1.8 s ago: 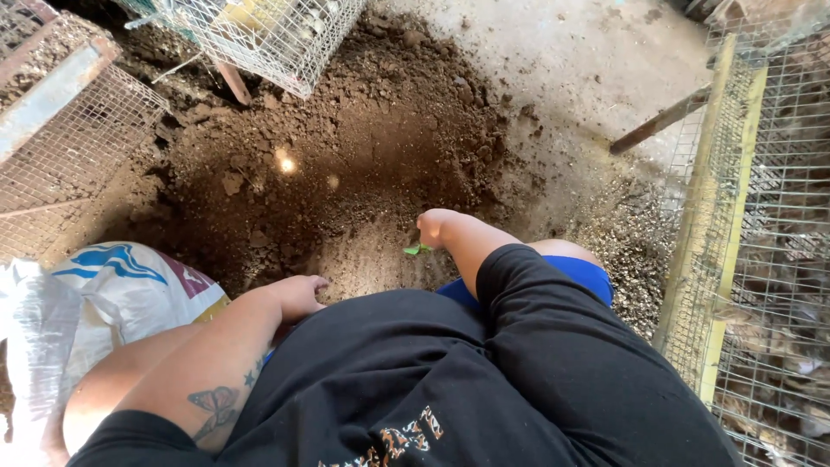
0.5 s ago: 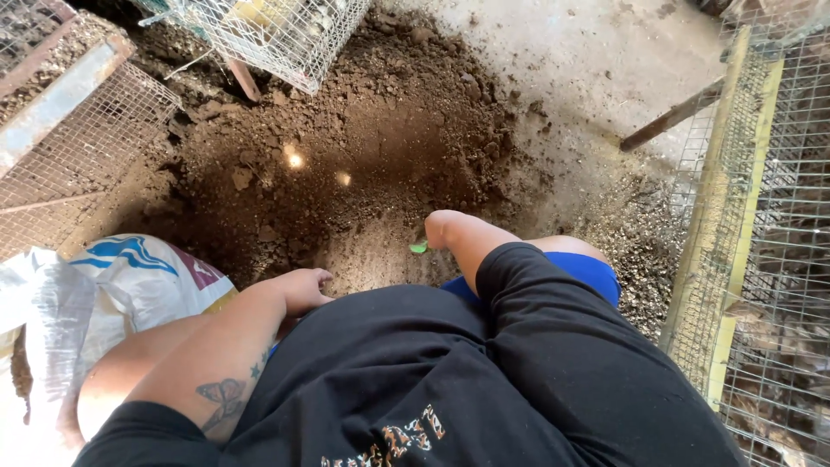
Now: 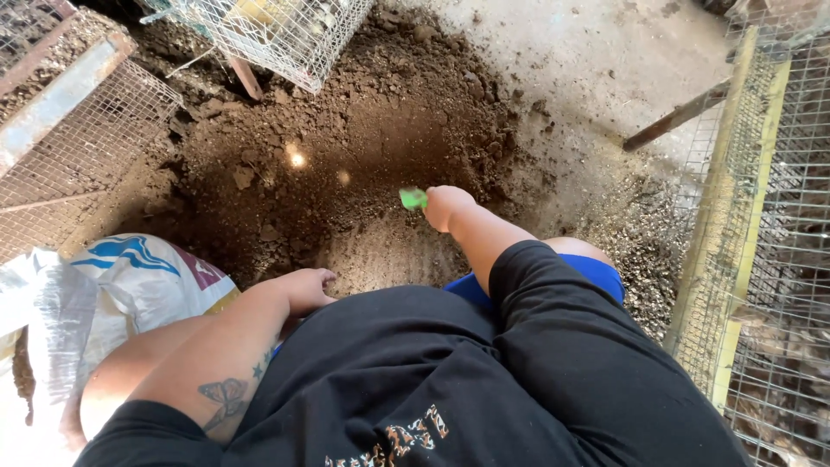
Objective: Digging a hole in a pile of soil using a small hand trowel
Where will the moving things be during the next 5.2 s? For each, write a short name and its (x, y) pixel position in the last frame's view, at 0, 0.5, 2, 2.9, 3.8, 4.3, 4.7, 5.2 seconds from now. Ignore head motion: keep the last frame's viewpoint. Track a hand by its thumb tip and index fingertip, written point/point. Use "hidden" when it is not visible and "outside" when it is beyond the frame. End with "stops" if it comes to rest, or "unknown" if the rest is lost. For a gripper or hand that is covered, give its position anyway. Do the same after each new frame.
small green hand trowel: (412, 198) (417, 239) (419, 246) (420, 246) (420, 244) (416, 243) (412, 233) (426, 242)
right hand: (440, 216)/(439, 214) (442, 234)/(445, 233) (444, 249)/(444, 252) (433, 246)/(436, 245) (443, 245)/(456, 241) (433, 243)/(445, 241) (420, 237)/(425, 234) (441, 250)/(447, 244)

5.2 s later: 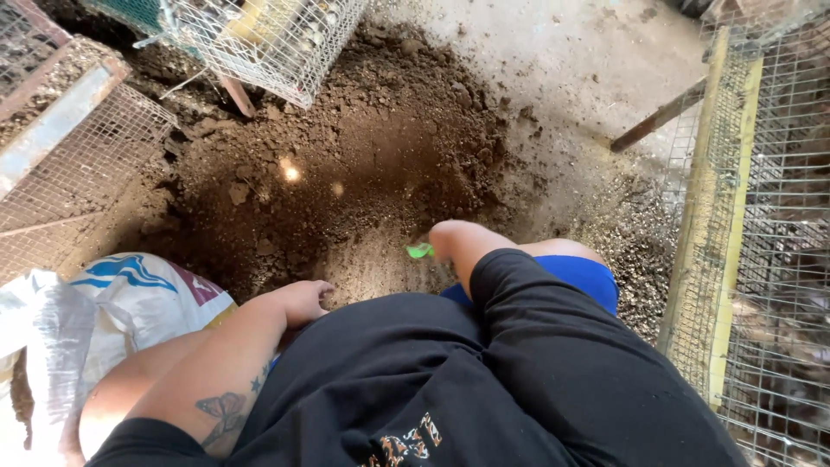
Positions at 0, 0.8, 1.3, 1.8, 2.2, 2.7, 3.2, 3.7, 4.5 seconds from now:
right hand: (435, 258)/(440, 251) (434, 254)/(426, 245) (435, 245)/(437, 241) (437, 249)/(429, 245) (437, 250)/(423, 247) (428, 256)/(425, 246) (431, 238)/(429, 232) (423, 243)/(429, 239) (437, 264)/(434, 261)

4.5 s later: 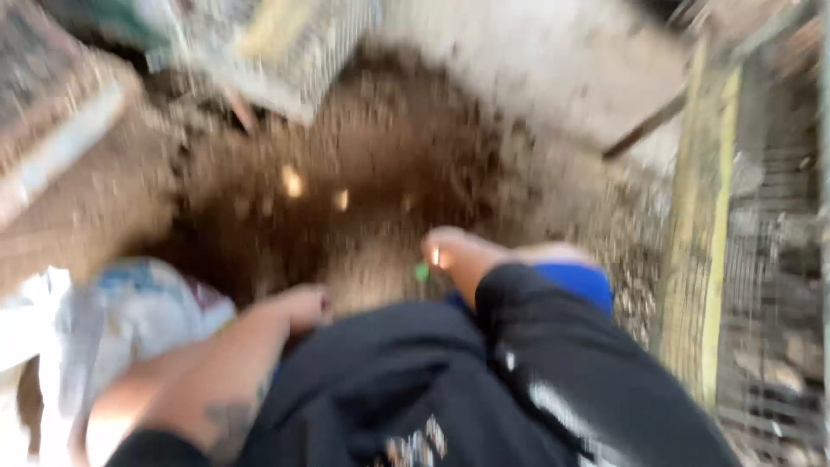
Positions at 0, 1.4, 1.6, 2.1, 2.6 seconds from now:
right hand: (436, 274)/(434, 271) (439, 257)/(437, 254) (431, 246)/(428, 246) (424, 256)/(422, 249) (409, 270)/(421, 259)

